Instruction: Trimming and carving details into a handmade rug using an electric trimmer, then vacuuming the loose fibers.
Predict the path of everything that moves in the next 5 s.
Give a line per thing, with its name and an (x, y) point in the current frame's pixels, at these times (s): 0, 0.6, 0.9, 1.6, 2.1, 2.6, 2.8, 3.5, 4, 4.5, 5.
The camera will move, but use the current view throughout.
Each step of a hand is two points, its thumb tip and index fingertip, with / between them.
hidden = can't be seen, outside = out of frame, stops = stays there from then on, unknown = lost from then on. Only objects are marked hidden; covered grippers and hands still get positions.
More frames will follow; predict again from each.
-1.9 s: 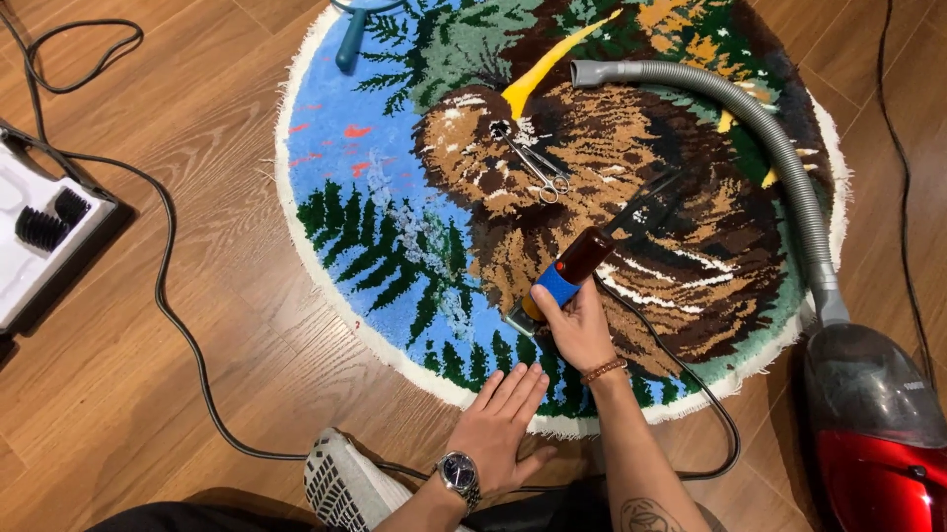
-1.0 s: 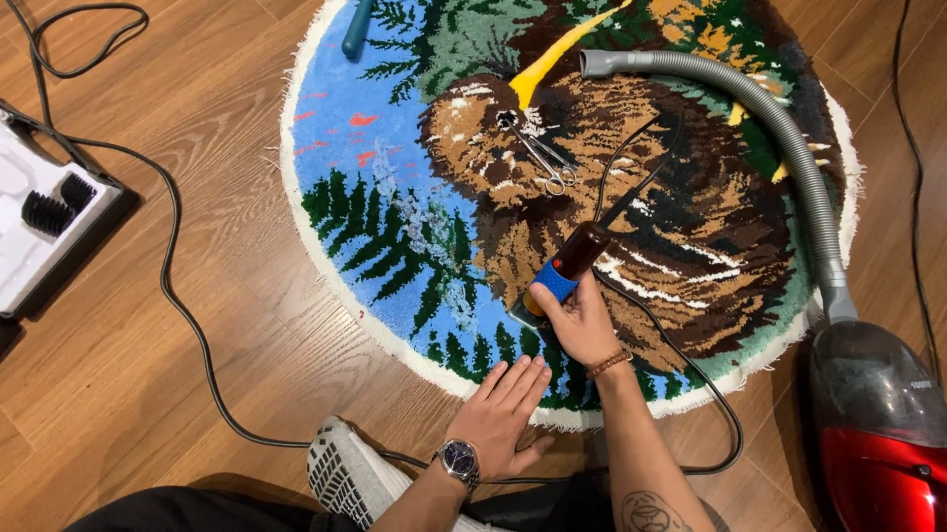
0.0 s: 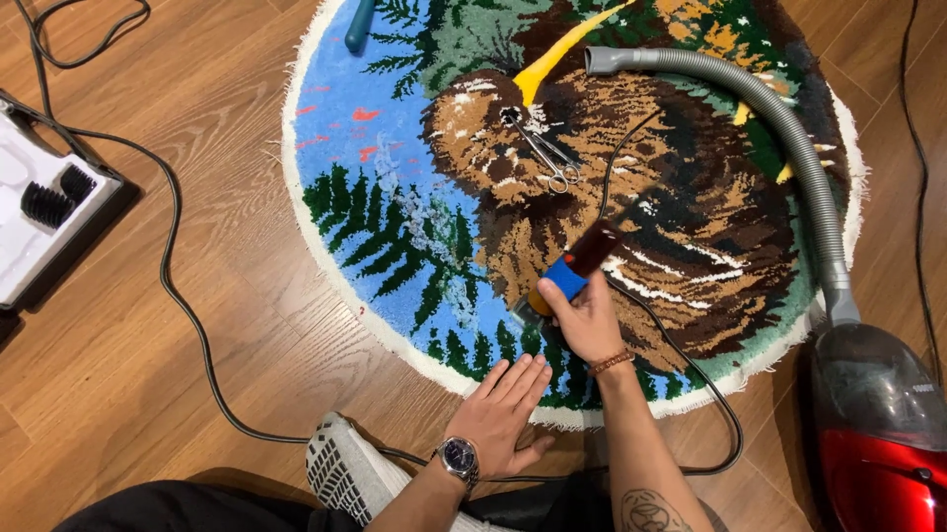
maroon corded electric trimmer with blue band: (568, 272) (576, 283) (579, 288) (635, 376) (603, 393) (590, 387) (589, 382) (592, 381) (588, 372) (580, 361) (589, 364)
left hand: (551, 437)/(546, 366) (551, 439)/(546, 367) (551, 440)/(544, 367) (534, 435)/(536, 372) (504, 432)/(508, 365) (500, 425)/(499, 363) (500, 426)/(495, 364) (497, 424)/(489, 368) stops
right hand: (543, 284)/(558, 265) (543, 292)/(569, 278) (543, 292)/(568, 288) (611, 357)/(627, 362) (576, 365)/(588, 370) (565, 361)/(577, 365) (562, 357)/(572, 361) (562, 359)/(578, 363) (559, 350)/(570, 356) (548, 344)/(559, 344) (560, 346)/(571, 348)

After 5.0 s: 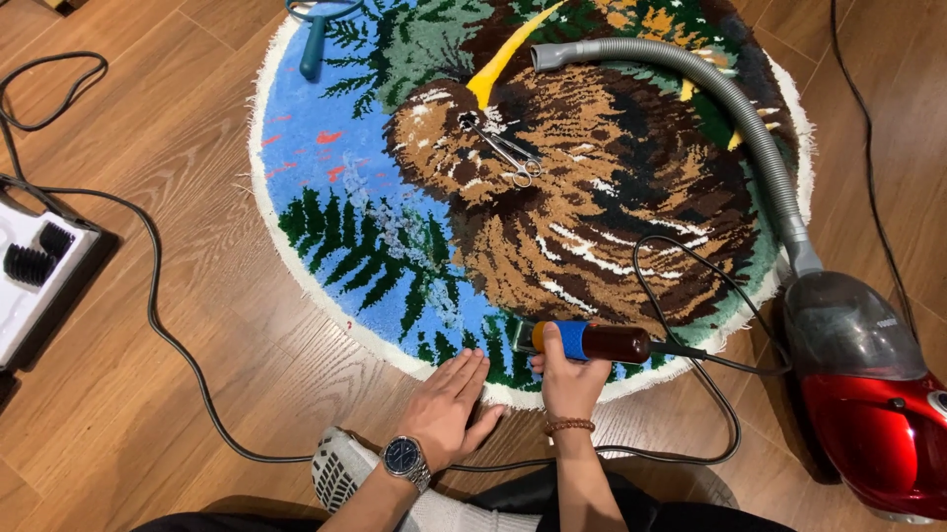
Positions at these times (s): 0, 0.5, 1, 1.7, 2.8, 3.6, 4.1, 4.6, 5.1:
maroon corded electric trimmer with blue band: (580, 341) (567, 330) (554, 330) (570, 336) (574, 335) (558, 323) (543, 319) stops
right hand: (550, 328)/(561, 329) (536, 320)/(543, 323) (522, 325)/(542, 313) (540, 323)/(550, 325) (544, 321)/(552, 325) (527, 313)/(536, 317) (509, 309)/(526, 308) (514, 314)/(536, 305) (518, 309)/(536, 310)

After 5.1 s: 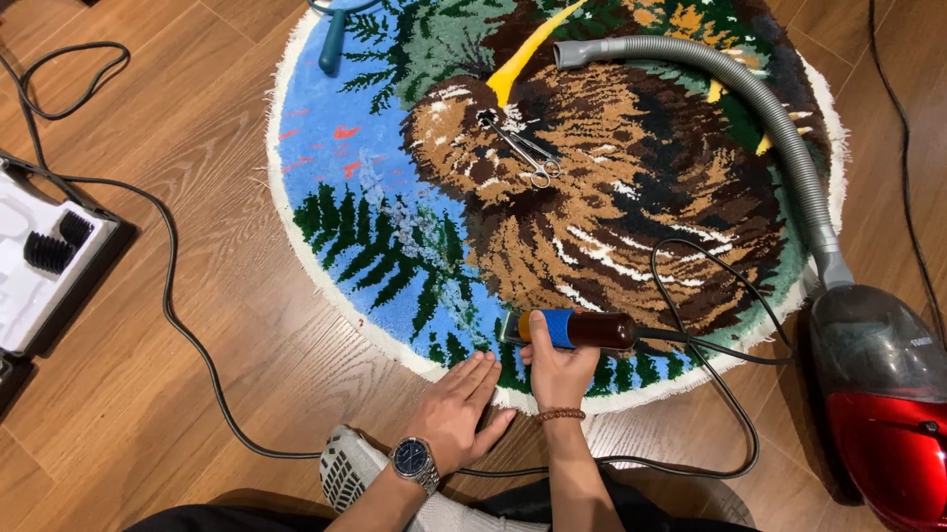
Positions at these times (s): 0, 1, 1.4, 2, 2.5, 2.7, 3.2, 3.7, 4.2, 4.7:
maroon corded electric trimmer with blue band: (568, 330) (561, 324) (552, 323) (684, 325) (682, 350) (680, 349) (674, 351) (655, 349) (665, 354) (649, 351)
left hand: (510, 412)/(494, 365) (511, 412)/(494, 364) (512, 412)/(494, 365) (565, 428)/(555, 361) (569, 431)/(560, 362) (570, 431)/(561, 362) (566, 431)/(559, 365) stops
right hand: (536, 316)/(554, 316) (530, 313)/(545, 314) (523, 317)/(541, 311) (654, 319)/(662, 325) (652, 342)/(669, 340) (649, 342)/(668, 345) (642, 343)/(661, 349) (627, 343)/(641, 344) (634, 346)/(654, 349) (620, 344)/(637, 347)

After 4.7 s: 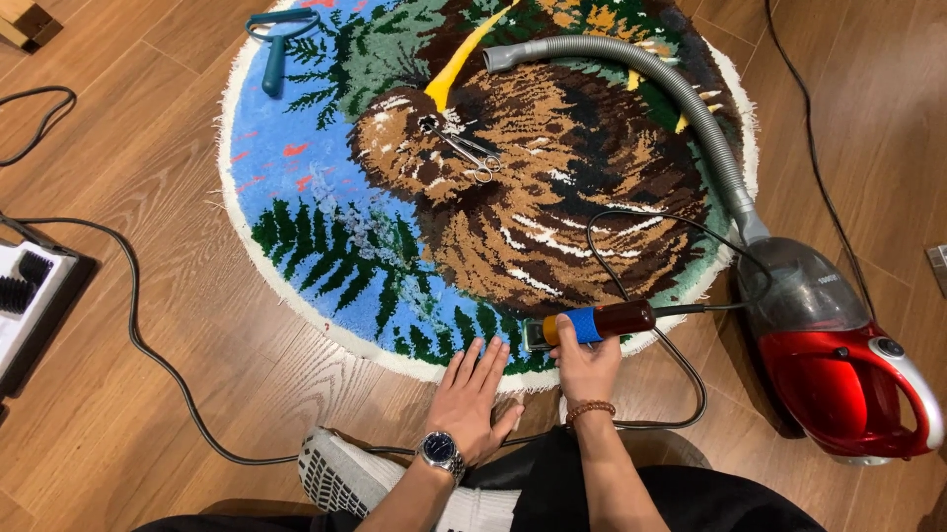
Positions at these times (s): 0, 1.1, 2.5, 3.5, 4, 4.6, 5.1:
maroon corded electric trimmer with blue band: (589, 324) (581, 339) (571, 329) (584, 331) (567, 327) (552, 322) (543, 320)
left hand: (517, 406)/(503, 345) (511, 401)/(485, 340) (509, 397)/(482, 338) (510, 393)/(481, 338) (511, 400)/(488, 343) (500, 388)/(464, 335) (502, 388)/(465, 335)
right hand: (562, 321)/(578, 322) (552, 328)/(559, 335) (542, 318)/(547, 326) (554, 320)/(562, 326) (539, 316)/(548, 323) (523, 314)/(528, 319) (515, 317)/(526, 313)

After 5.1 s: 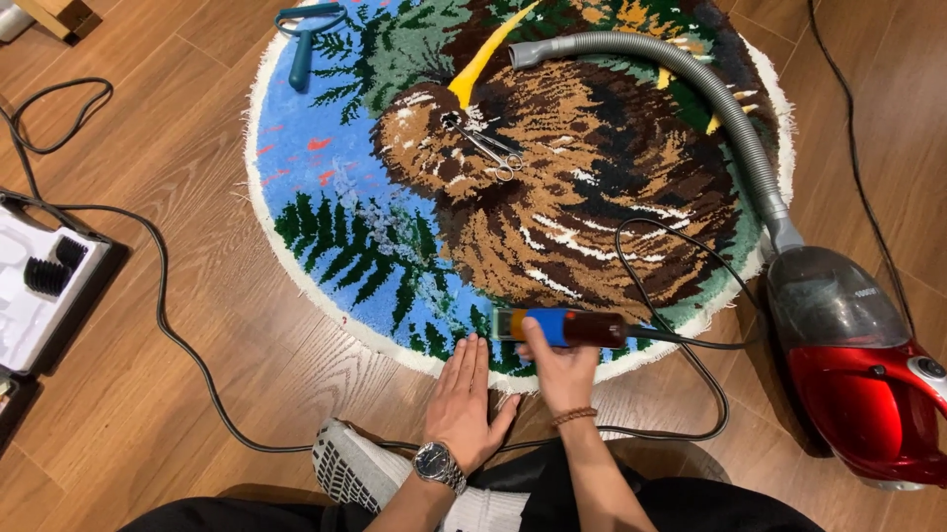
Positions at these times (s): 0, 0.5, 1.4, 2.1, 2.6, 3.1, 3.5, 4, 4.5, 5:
maroon corded electric trimmer with blue band: (559, 327) (664, 327) (660, 364) (654, 346) (649, 347) (648, 348) (638, 349) (618, 347) (635, 361) (626, 356)
left hand: (515, 395)/(479, 339) (558, 421)/(551, 357) (539, 413)/(535, 358) stops
right hand: (531, 323)/(542, 319) (637, 319)/(650, 326) (633, 351)/(648, 361) (628, 338)/(638, 344) (622, 338)/(630, 345) (623, 337)/(636, 339) (611, 336)/(628, 340) (595, 336)/(602, 344) (612, 343)/(614, 357) (601, 340)/(609, 348)

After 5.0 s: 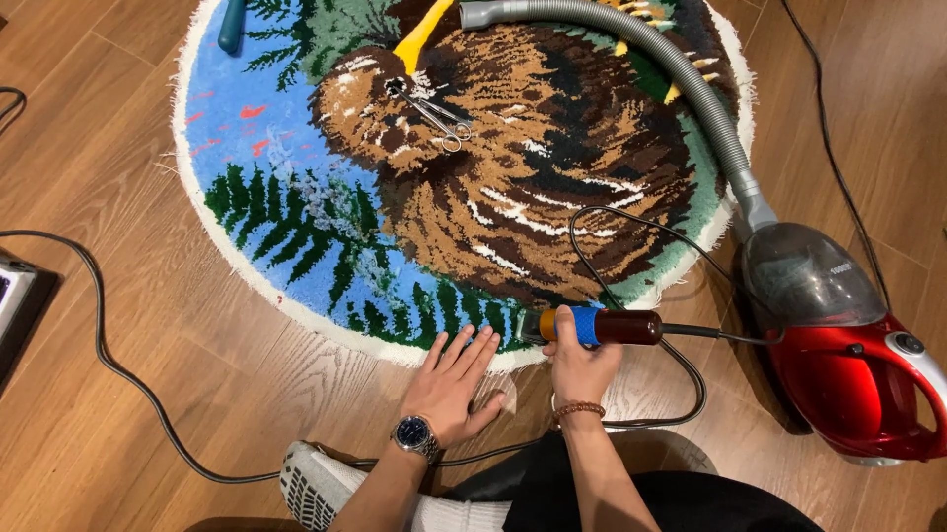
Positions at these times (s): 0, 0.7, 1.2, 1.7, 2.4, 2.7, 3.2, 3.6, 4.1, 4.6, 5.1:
maroon corded electric trimmer with blue band: (592, 327) (623, 327) (611, 327) (590, 325) (577, 322) (583, 327) (576, 323) (582, 327) (571, 323) (567, 324) (575, 326)
left hand: (502, 394)/(493, 334) (527, 393)/(521, 336) (522, 356)/(516, 302) (498, 383)/(489, 328) (498, 383)/(483, 325) (495, 382)/(477, 324) (495, 383)/(476, 324) (495, 383)/(476, 324) (494, 382)/(475, 323) (494, 381)/(468, 322) (493, 374)/(468, 323)
right hand: (565, 311)/(574, 319) (608, 306)/(607, 319) (585, 303)/(601, 314) (564, 310)/(572, 319) (550, 309)/(560, 315) (557, 313)/(562, 321) (547, 310)/(554, 317) (553, 310)/(555, 322) (543, 310)/(550, 316) (538, 315)/(548, 321) (546, 314)/(557, 316)

